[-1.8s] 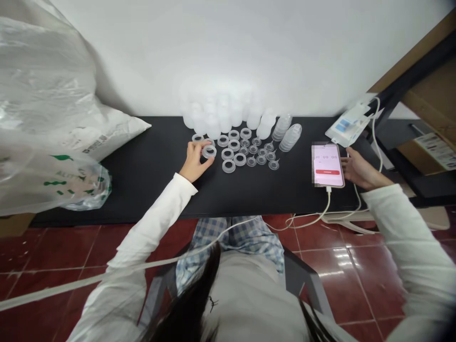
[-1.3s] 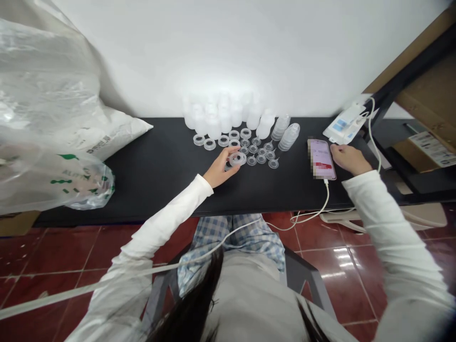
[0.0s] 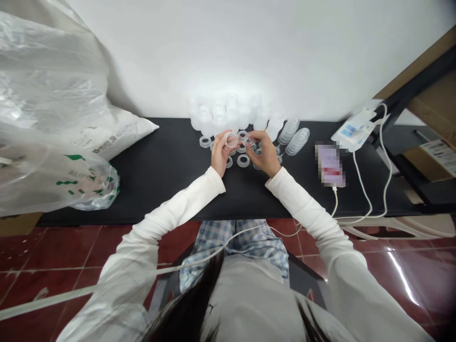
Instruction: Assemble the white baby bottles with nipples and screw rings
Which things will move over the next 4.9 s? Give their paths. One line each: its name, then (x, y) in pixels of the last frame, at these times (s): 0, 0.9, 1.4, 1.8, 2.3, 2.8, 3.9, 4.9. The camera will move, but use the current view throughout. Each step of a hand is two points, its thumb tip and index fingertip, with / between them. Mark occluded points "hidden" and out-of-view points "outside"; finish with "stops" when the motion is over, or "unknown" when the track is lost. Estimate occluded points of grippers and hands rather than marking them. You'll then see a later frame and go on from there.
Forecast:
translucent screw ring: (232, 140) (238, 146) (241, 147) (245, 148) (242, 149) stops
clear silicone nipple: (249, 141) (240, 146) (242, 147) (245, 148) (242, 149) stops
left hand: (226, 134)/(231, 132) (233, 143)/(238, 140) (238, 144)/(240, 140) (243, 155)/(239, 142) (241, 152)/(237, 146) (241, 152)/(235, 151) stops
right hand: (246, 145)/(245, 138) (240, 156)/(242, 145) (244, 150)/(244, 146) (244, 146)/(246, 142) (244, 152)/(244, 147) (243, 152)/(240, 149) stops

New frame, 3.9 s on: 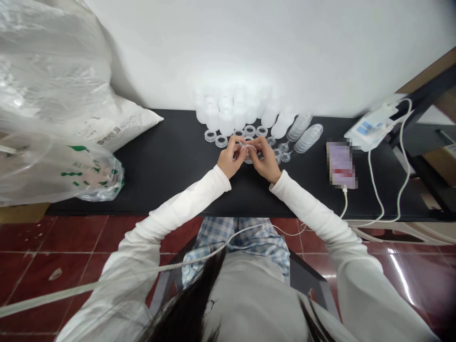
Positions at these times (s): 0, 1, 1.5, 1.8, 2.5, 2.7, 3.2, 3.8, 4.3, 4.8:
translucent screw ring: (247, 146) (249, 148) (248, 149) (249, 147) (249, 148) (249, 148) (245, 150) (251, 140) (251, 135) (255, 134)
clear silicone nipple: (247, 146) (249, 148) (248, 147) (249, 146) (249, 147) (249, 147) (247, 146) (254, 140) (254, 135) (261, 135)
white baby bottle: (227, 122) (227, 122) (227, 122) (227, 122) (227, 122) (227, 122) (227, 122) (227, 122) (229, 118) (240, 136)
left hand: (248, 148)/(244, 145) (250, 151)/(243, 148) (248, 152)/(245, 145) (250, 152)/(244, 144) (248, 149)/(243, 146) (248, 151)/(242, 147) (244, 152)/(241, 144) (237, 133)/(223, 120) (236, 122)/(223, 111) (236, 144)/(242, 127)
right hand: (248, 148)/(247, 148) (247, 148)/(247, 147) (249, 153)/(242, 145) (248, 152)/(245, 141) (250, 149)/(245, 145) (250, 150)/(245, 147) (256, 150)/(251, 133) (253, 143)/(255, 137) (256, 143)/(257, 133) (260, 140)/(260, 129)

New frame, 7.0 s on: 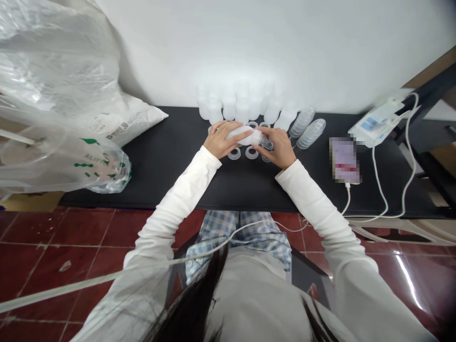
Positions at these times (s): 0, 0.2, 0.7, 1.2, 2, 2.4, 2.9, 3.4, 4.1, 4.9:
translucent screw ring: (257, 137) (259, 138) (261, 137) (249, 129) (257, 136) (254, 143) (257, 135) (258, 137) (250, 134) (174, 98)
clear silicone nipple: (264, 140) (263, 138) (259, 133) (255, 128) (263, 138) hidden hidden hidden (257, 136) (171, 91)
white baby bottle: (241, 135) (241, 135) (242, 136) (234, 130) (242, 138) (243, 147) (243, 139) (243, 137) (237, 133) (181, 110)
clear dome bottle cap: (319, 125) (319, 125) (319, 125) (317, 124) (267, 139) (262, 142) (264, 134) (262, 137) (256, 136) (171, 91)
left hand: (237, 141)/(248, 131) (239, 140)/(248, 135) (240, 141)/(248, 136) (233, 135)/(239, 124) (239, 146)/(247, 128) (240, 153)/(250, 130) (243, 146)/(245, 125) (241, 142)/(249, 130) (232, 136)/(235, 122) (190, 117)/(170, 104)
right hand: (253, 146)/(255, 130) (253, 145)/(258, 138) (261, 140)/(262, 140) (306, 115)/(316, 116) (257, 145)/(258, 130) (252, 140)/(255, 136) (256, 126)/(254, 127) (261, 120)/(262, 133) (247, 143)/(251, 130) (260, 159)/(261, 158)

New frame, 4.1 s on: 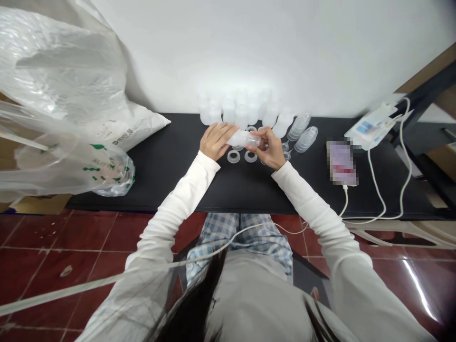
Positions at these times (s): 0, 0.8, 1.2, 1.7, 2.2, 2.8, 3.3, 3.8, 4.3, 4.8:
translucent screw ring: (248, 139) (176, 106) stops
translucent screw ring: (234, 157) (234, 157) (233, 157) (233, 141) (242, 142) (245, 140) (241, 142) stops
clear silicone nipple: (254, 141) (174, 99) stops
clear silicone nipple: (264, 160) (264, 160) (265, 154) (253, 150) (245, 139) (246, 139) (242, 142) stops
white baby bottle: (236, 138) (182, 116) (184, 120) stops
clear dome bottle cap: (254, 141) (174, 99) stops
left hand: (231, 141)/(234, 128) (191, 123)/(172, 111) (229, 148)/(229, 139) (230, 135)/(237, 134) (233, 133)/(236, 134) (246, 141)/(248, 136) (247, 143)/(244, 141) stops
right hand: (245, 147)/(250, 134) (258, 162)/(260, 161) (265, 156)/(263, 153) (253, 152)/(249, 150) (246, 142)/(244, 138) (248, 142)/(249, 134) (246, 145)/(244, 144) (245, 145)/(244, 145) (247, 146)/(243, 137) (244, 147)/(244, 142)

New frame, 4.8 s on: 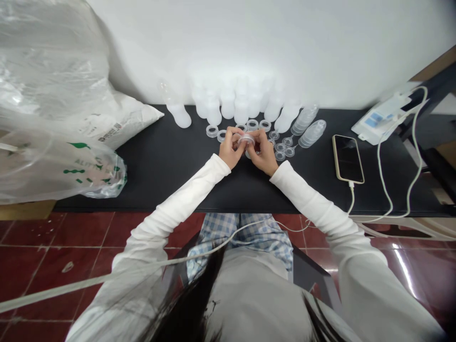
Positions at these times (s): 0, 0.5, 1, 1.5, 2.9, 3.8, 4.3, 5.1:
right hand: (245, 143)/(246, 138) (250, 139)/(250, 136) (248, 141)/(248, 137) (251, 138)/(248, 137) (245, 143)/(246, 141) (249, 139)/(252, 134) (250, 141)/(249, 132) (253, 137)/(248, 131)

